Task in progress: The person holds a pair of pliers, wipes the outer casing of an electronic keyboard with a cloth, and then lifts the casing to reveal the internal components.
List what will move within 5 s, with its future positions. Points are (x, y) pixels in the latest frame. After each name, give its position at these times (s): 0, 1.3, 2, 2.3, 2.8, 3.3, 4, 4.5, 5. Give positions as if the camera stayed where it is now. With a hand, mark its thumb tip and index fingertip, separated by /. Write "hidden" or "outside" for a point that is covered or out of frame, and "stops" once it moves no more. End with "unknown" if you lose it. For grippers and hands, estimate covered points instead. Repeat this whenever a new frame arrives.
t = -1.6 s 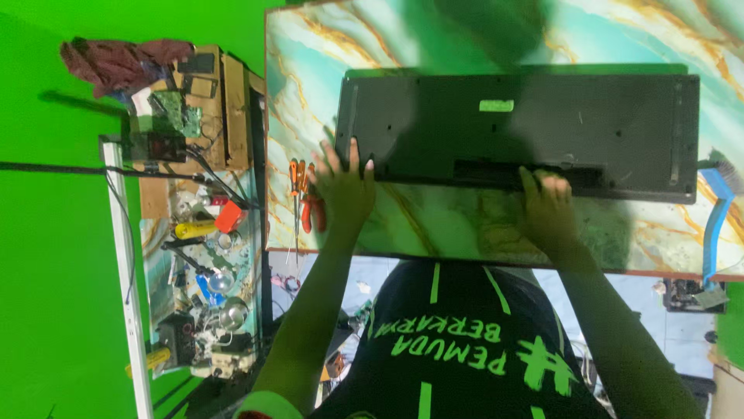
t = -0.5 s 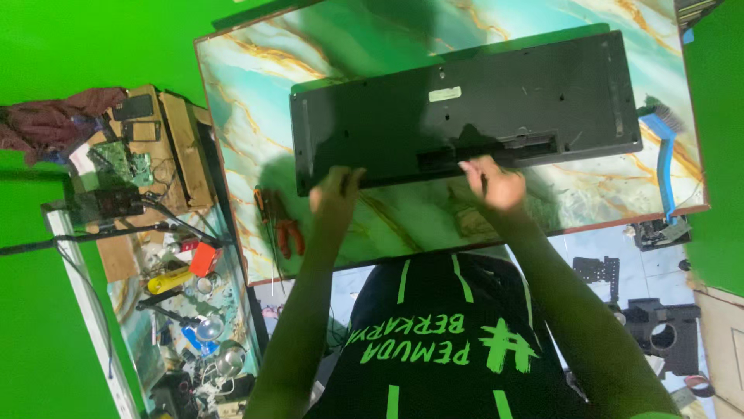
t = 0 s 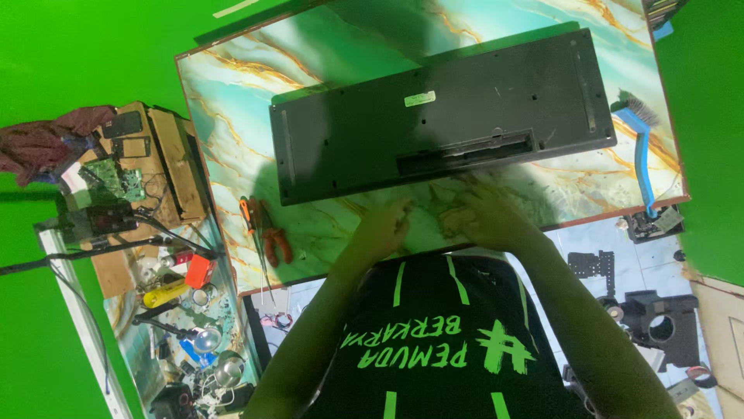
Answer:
yellow cloth: (457, 221) (456, 159) (471, 167) (404, 174) (458, 173) (459, 162) (520, 190) (508, 172) (555, 134)
left hand: (409, 218)/(411, 196) (416, 188)/(389, 154) (406, 205)/(371, 132) (411, 208)/(378, 134) (418, 189)/(407, 148) (424, 180)/(398, 143) (497, 175)/(495, 137) (493, 175)/(497, 153) (513, 170)/(500, 155)
right hand: (464, 222)/(460, 202) (476, 166)/(467, 155) (440, 190)/(433, 171) (417, 190)/(402, 167) (477, 181)/(464, 169) (480, 163)/(466, 149) (548, 192)/(528, 172) (527, 187)/(524, 164) (573, 141)/(584, 115)

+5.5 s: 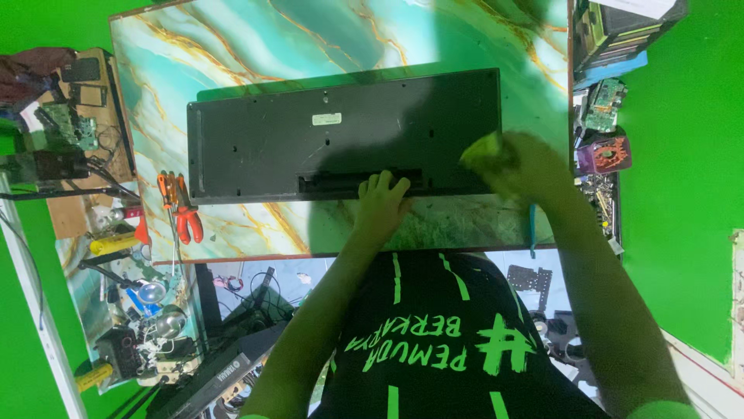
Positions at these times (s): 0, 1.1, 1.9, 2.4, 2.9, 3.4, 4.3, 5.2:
yellow cloth: (482, 152) (474, 138) (469, 172) (452, 155) (456, 106) (453, 52) (367, 139) (379, 103)
left hand: (412, 201)/(406, 185) (410, 199)/(407, 187) (457, 181)/(447, 174) (468, 178)/(447, 174) (468, 180)/(447, 179) (466, 181)/(447, 176) (391, 200)/(382, 190) (357, 194)/(356, 183)
right hand: (498, 162)/(507, 139) (485, 147)/(486, 124) (490, 180)/(477, 160) (479, 159)/(456, 139) (477, 106)/(469, 102) (458, 76)/(456, 67) (377, 150)/(375, 139) (389, 127)/(394, 111)

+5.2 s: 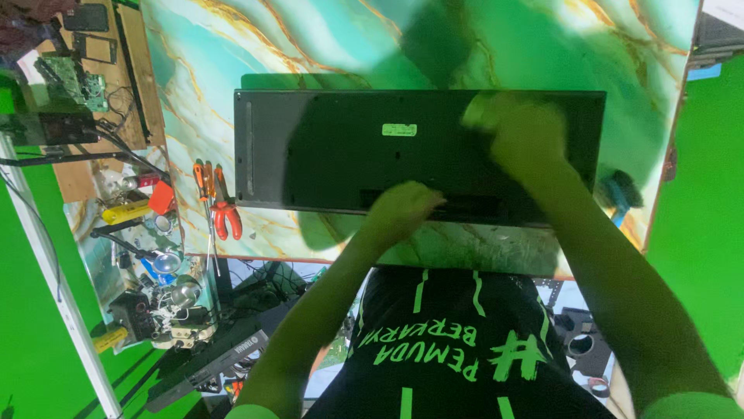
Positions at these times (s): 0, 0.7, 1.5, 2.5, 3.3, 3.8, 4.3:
yellow cloth: (484, 113) (450, 194) (420, 228) (472, 230) (567, 240) (540, 225) (454, 216)
left hand: (436, 208)/(438, 196) (411, 210)/(419, 191) (411, 232)/(415, 204) (430, 237)/(420, 210) (492, 229)/(472, 201) (494, 246)/(465, 227) (449, 227)/(450, 198)
right hand: (491, 143)/(499, 126) (445, 220)/(462, 206) (442, 239)/(437, 217) (488, 241)/(487, 222) (576, 254)/(580, 238) (560, 232)/(561, 215) (469, 219)/(467, 212)

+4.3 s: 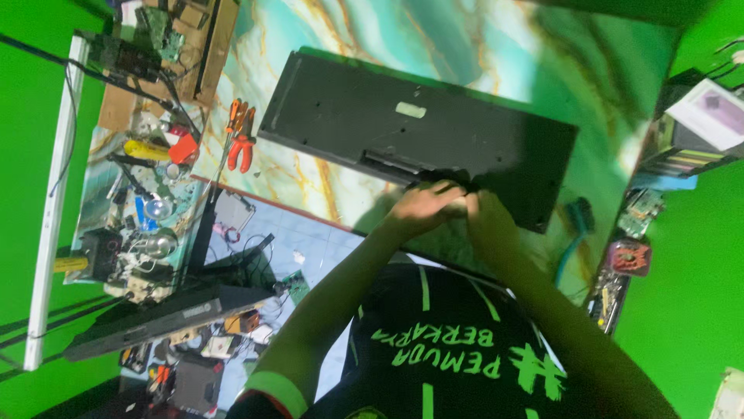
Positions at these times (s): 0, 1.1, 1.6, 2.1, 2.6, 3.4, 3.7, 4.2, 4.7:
yellow cloth: (459, 206) (347, 165) (345, 160) (278, 137) (287, 100) (311, 120) (334, 103) (342, 45) (297, 115)
left hand: (453, 213)/(461, 188) (341, 163)/(337, 149) (280, 129)/(252, 102) (259, 118)/(276, 117) (254, 114)/(273, 111) (295, 113)/(295, 102) (304, 137)/(299, 125) (301, 136)/(294, 124) (309, 134)/(298, 130)
right hand: (472, 212)/(472, 205) (359, 175)/(363, 165) (359, 167)/(361, 157) (293, 147)/(297, 139) (288, 111)/(303, 104) (316, 135)/(324, 119) (350, 107)/(351, 93) (337, 83)/(348, 84) (331, 73)/(334, 66)

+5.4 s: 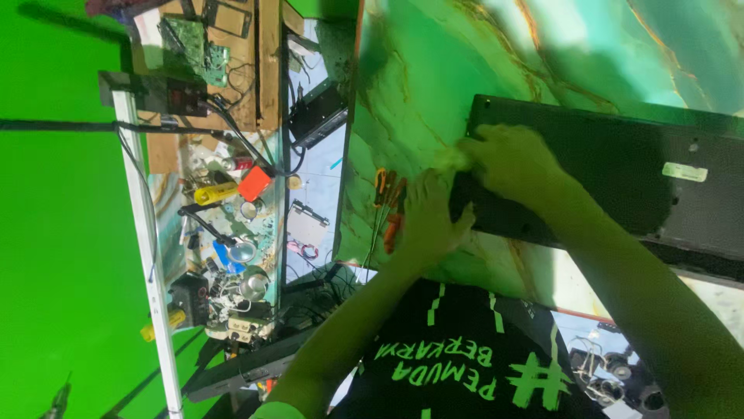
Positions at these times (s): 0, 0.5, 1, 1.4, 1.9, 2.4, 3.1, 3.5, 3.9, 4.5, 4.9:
yellow cloth: (456, 157) (493, 79) (504, 99) (571, 92) (511, 186) (524, 176) (576, 203) (663, 200) (721, 212) outside outside
left hand: (472, 208)/(436, 172) (514, 215)/(511, 187) (518, 206)/(510, 174) (519, 210)/(500, 176) (508, 205)/(481, 161) (494, 194)/(463, 154) (515, 188)/(502, 152) (564, 200)/(569, 164) outside outside outside
right hand: (482, 159)/(464, 135) (509, 80)/(491, 63) (529, 121)/(521, 100) (577, 118)/(578, 91) (545, 184)/(533, 163) (571, 175)/(577, 155) (624, 207)/(630, 201) (692, 217)/(692, 186) outside outside outside

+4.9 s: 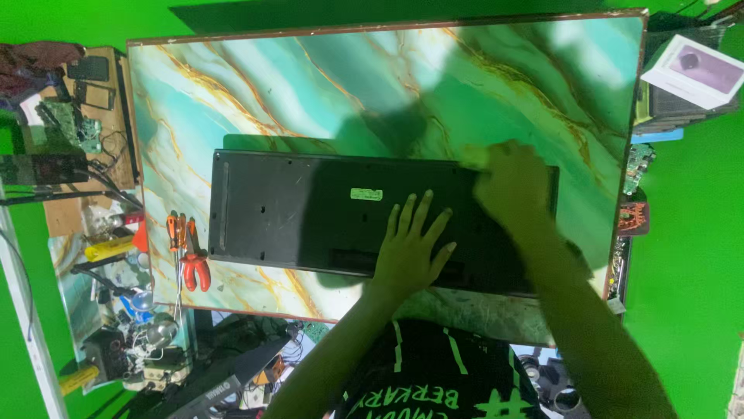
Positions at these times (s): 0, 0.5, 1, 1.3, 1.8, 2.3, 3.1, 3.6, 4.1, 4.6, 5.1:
yellow cloth: (474, 157) (492, 151) (277, 144) (176, 154) (210, 260) (313, 280) (432, 307) (419, 318) stops
black keyboard bottom casing: (380, 220) (380, 220) (380, 220) (380, 220) (380, 220) (380, 220) (380, 220) (380, 220) (383, 199) (374, 220) (363, 233)
left hand: (452, 245)/(447, 210) (398, 239)/(400, 212) (268, 217)/(262, 216) (251, 225)/(248, 228) (193, 230)/(196, 235) (240, 258)/(235, 239) (353, 260)/(360, 242) (351, 263)/(360, 246) (350, 249)/(362, 241) (342, 271)/(343, 258) (306, 267)/(301, 253)
right hand: (490, 174)/(497, 159) (511, 163)/(509, 137) (306, 155)/(307, 130) (213, 160)/(198, 140) (233, 293)/(214, 283) (332, 294)/(347, 260) (438, 297)/(441, 273) (431, 281)/(432, 257) (422, 264)/(423, 245) (415, 264)/(422, 247) (405, 271)/(409, 258)

